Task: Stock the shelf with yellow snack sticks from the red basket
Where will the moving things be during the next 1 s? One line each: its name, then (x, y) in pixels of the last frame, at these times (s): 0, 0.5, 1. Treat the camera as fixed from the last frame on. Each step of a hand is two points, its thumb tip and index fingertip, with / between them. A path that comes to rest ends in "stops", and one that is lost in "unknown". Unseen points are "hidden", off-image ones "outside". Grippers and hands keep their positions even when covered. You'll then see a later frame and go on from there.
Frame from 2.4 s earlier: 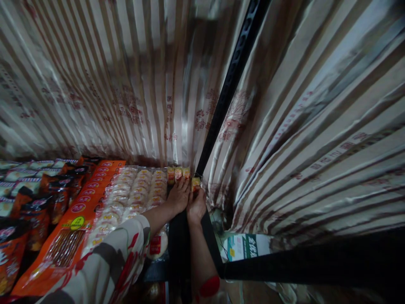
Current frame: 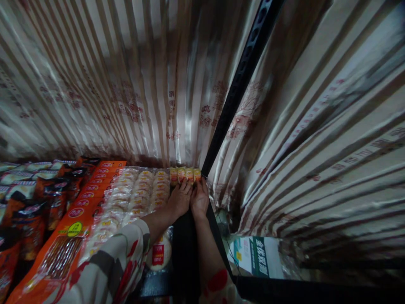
left hand: (190, 197)/(193, 186) (191, 197)/(193, 190) (206, 229)/(208, 219)
right hand: (196, 188)/(196, 179) (200, 192)/(198, 183) (210, 223)/(208, 213)

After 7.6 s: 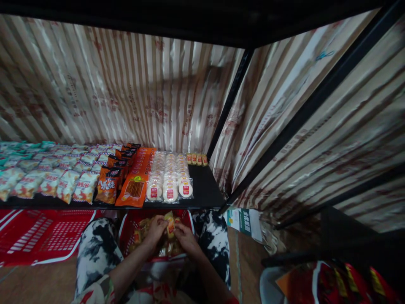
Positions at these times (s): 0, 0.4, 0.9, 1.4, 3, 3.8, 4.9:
small yellow snack packet: (170, 225) (183, 214) (196, 199) (205, 188) (194, 163) stops
left hand: (170, 220)/(166, 221) (183, 209)/(180, 210) (193, 197)/(193, 197) (201, 186)/(202, 184) unknown
right hand: (170, 227)/(168, 228) (184, 218)/(181, 215) (196, 202)/(194, 202) (205, 191)/(204, 189) (197, 168)/(195, 167) (194, 164)/(193, 164) (196, 165)/(193, 162)

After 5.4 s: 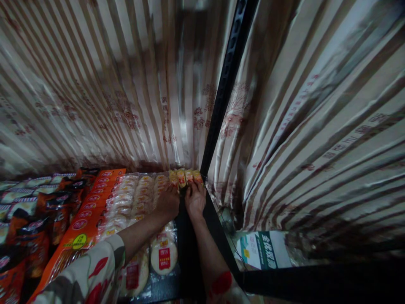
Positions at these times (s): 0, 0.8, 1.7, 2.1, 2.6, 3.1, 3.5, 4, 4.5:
left hand: (177, 202)/(177, 195) (177, 202)/(177, 196) (176, 202)/(178, 196) (177, 203)/(178, 196) (177, 200)/(179, 198) (179, 204)/(181, 200) (194, 246)/(198, 218) outside/(203, 286) outside
right hand: (190, 189)/(188, 182) (188, 190)/(185, 182) (194, 191)/(192, 181) (193, 191)/(192, 181) (194, 192)/(191, 182) (189, 193)/(183, 185) (198, 212)/(192, 204) (198, 270)/(192, 258) outside

